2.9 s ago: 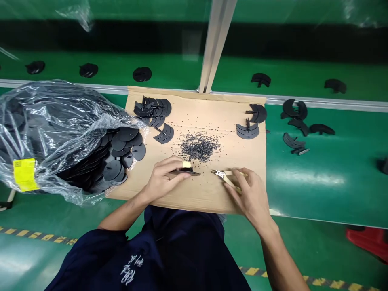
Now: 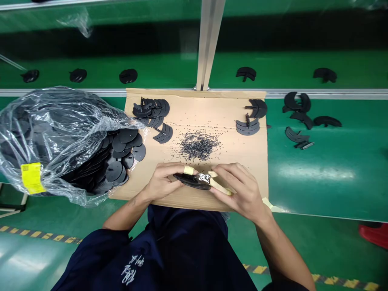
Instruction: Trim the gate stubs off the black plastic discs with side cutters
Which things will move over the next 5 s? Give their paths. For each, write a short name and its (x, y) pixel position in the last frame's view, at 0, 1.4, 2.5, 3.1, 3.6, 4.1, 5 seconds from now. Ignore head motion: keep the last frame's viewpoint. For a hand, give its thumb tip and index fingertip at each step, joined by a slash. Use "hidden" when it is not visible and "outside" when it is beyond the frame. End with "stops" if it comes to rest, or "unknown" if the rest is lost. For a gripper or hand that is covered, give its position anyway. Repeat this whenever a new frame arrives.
yellow-handled side cutters: (210, 180) (230, 180) (230, 177) stops
black plastic disc assembly: (193, 181) (167, 72) (151, 71) stops
black crescent plastic piece: hidden hidden hidden (194, 170) (199, 172) (200, 173) (200, 181)
black plastic disc: hidden hidden hidden (140, 144) (192, 162) (196, 168) (199, 181)
left hand: (191, 177)/(198, 172) (176, 80)/(181, 82) (143, 94)/(148, 89) (135, 132)/(136, 130) (187, 162)/(190, 159) (190, 163)/(198, 154) (203, 184)/(207, 172)
right hand: (210, 185)/(209, 165) (229, 180)/(232, 166) (209, 175)/(204, 163) (197, 169)/(196, 168) (197, 174)/(198, 170) (199, 174)/(200, 172) (200, 180)/(198, 180)

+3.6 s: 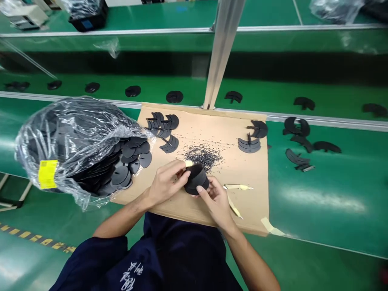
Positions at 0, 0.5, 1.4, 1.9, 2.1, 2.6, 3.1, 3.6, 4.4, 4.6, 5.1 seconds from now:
yellow-handled side cutters: (229, 192) (229, 192) (229, 192) (229, 192) (229, 192) (226, 190) (207, 189) (208, 192) (203, 195) (201, 196) (213, 191)
black crescent plastic piece: (199, 184) (200, 183) (198, 189) (196, 191) (198, 192) (183, 181) (181, 185) (183, 186) (193, 173) (196, 177) (194, 187)
black plastic disc: (193, 173) (197, 178) (197, 189) (196, 191) (197, 193) (183, 182) (181, 185) (183, 186) (193, 173) (196, 177) (194, 187)
left hand: (189, 172)/(192, 170) (192, 174)/(200, 166) (202, 195)/(206, 184) (204, 199)/(207, 187) (202, 200)/(210, 185) (195, 186)/(194, 179) (196, 192)/(196, 183) (198, 199)/(198, 186) (192, 174)/(189, 168) (190, 178)/(196, 174) (191, 184)/(200, 180)
right hand: (197, 185)/(198, 182) (199, 186)/(200, 183) (200, 192)/(197, 191) (200, 194)/(196, 193) (200, 195)/(197, 190) (228, 195)/(229, 182) (209, 198)/(208, 177) (212, 198)/(208, 183) (206, 199)/(203, 185) (202, 201)/(200, 189) (214, 195)/(214, 177)

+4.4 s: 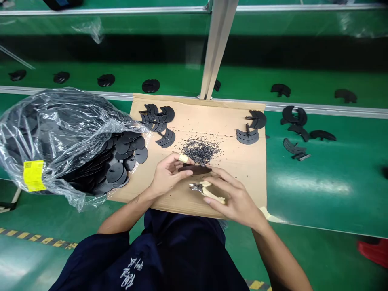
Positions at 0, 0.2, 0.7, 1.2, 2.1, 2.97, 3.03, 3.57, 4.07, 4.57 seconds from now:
yellow-handled side cutters: (204, 190) (202, 191) (214, 185) (213, 186) (229, 180) (236, 187) (236, 187) (233, 185) stops
black crescent plastic piece: (195, 170) (198, 173) (196, 186) (197, 188) (187, 155) (159, 82) stops
black plastic disc: (195, 170) (198, 173) (196, 186) (197, 188) (187, 155) (159, 82) stops
black crescent plastic piece: (217, 85) (217, 85) (217, 85) (217, 85) (217, 85) (203, 85) (202, 84) (210, 191) (242, 205) (209, 187)
left hand: (192, 169)/(188, 162) (190, 172)/(196, 169) (191, 179)/(200, 174) (190, 180)/(200, 176) (185, 149)/(186, 151) (209, 86)/(204, 83) (204, 82)/(200, 81) (194, 172)/(193, 173) (177, 88)/(173, 92) (140, 143)/(144, 144)
right hand: (207, 193)/(204, 179) (202, 195)/(200, 183) (215, 189)/(215, 171) (214, 190)/(214, 173) (228, 183)/(227, 170) (236, 191)/(240, 179) (237, 191)/(241, 180) (206, 176)/(201, 159) (233, 191)/(229, 179) (206, 181)/(205, 171)

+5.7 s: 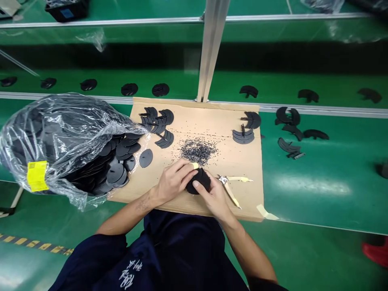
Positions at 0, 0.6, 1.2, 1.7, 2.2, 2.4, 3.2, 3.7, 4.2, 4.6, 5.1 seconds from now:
yellow-handled side cutters: (228, 184) (228, 184) (228, 184) (228, 184) (228, 184) (228, 184) (230, 183) (208, 189) (209, 186) (210, 181) (203, 186)
black crescent plastic piece: (201, 183) (201, 184) (198, 183) (197, 186) (196, 187) (195, 187) (186, 181) (184, 185) (185, 182) (191, 179) (195, 170)
black plastic disc: (197, 179) (198, 181) (196, 182) (196, 186) (196, 187) (194, 187) (186, 181) (183, 185) (185, 182) (191, 179) (195, 170)
left hand: (195, 170)/(197, 168) (196, 170)/(198, 169) (199, 181)/(198, 175) (199, 191)/(205, 176) (199, 189)/(204, 178) (199, 191)/(202, 181) (195, 186)/(197, 177) (196, 191)/(197, 182) (198, 192)/(196, 181) (201, 184)/(201, 176) (195, 175)/(193, 167)
right hand: (193, 179)/(191, 173) (193, 178)/(192, 177) (196, 182)/(197, 179) (199, 186)/(195, 184) (197, 188)/(193, 186) (197, 188)/(193, 186) (229, 188)/(231, 175) (206, 197)/(205, 176) (210, 190)/(208, 178) (211, 182)/(211, 171) (199, 191)/(199, 178)

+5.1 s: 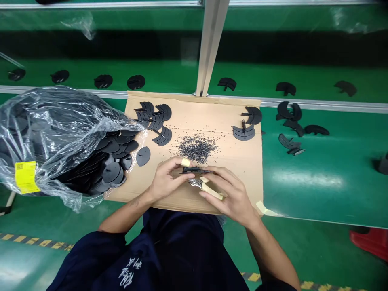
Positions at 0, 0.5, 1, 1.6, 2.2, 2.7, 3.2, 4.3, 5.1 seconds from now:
yellow-handled side cutters: (203, 186) (213, 182) (210, 183) (214, 176) (228, 180) (227, 181) (222, 175) stops
black crescent plastic piece: (195, 171) (194, 186) (194, 186) (193, 188) (169, 84) (138, 83) stops
black plastic disc: (195, 171) (194, 186) (194, 186) (193, 188) (169, 84) (138, 83) stops
black plastic disc: (143, 156) (143, 156) (143, 156) (143, 156) (143, 156) (143, 156) (142, 153) (152, 157) (161, 160)
black crescent plastic piece: (162, 137) (162, 137) (162, 137) (162, 137) (162, 137) (162, 137) (162, 137) (162, 137) (181, 157)
left hand: (195, 174)/(193, 166) (189, 178)/(198, 176) (189, 179)/(199, 175) (190, 182)/(198, 179) (175, 93)/(178, 89) (166, 87)/(167, 86) (141, 152)/(143, 155) (158, 152)/(157, 156) (166, 152)/(170, 147)
right hand: (199, 190)/(199, 177) (212, 185)/(214, 171) (211, 186)/(207, 169) (212, 178)/(212, 168) (223, 178)/(226, 167) (221, 184)/(219, 175) (190, 181)/(184, 176) (186, 170)/(182, 173) (174, 144)/(173, 156)

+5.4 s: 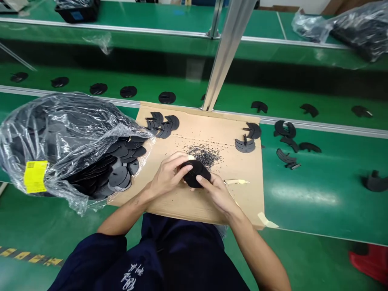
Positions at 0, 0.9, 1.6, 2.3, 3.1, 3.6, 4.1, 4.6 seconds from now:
black plastic disc: (195, 173) (199, 182) (198, 183) (199, 188) (196, 191) (198, 205) (199, 188) (194, 183)
black crescent plastic piece: (201, 175) (201, 181) (199, 183) (199, 188) (196, 191) (186, 200) (198, 189) (190, 182)
left hand: (191, 164)/(194, 161) (200, 183)/(202, 174) (199, 185)/(203, 178) (201, 191)/(204, 183) (188, 193)/(204, 189) (204, 202)/(200, 203) (208, 204)/(211, 186) (196, 184)/(196, 178)
right hand: (196, 173)/(189, 174) (201, 181)/(201, 174) (202, 185)/(196, 182) (203, 189)/(196, 186) (205, 191)/(203, 192) (205, 201)/(202, 198) (210, 191)/(207, 186) (222, 192)/(226, 178)

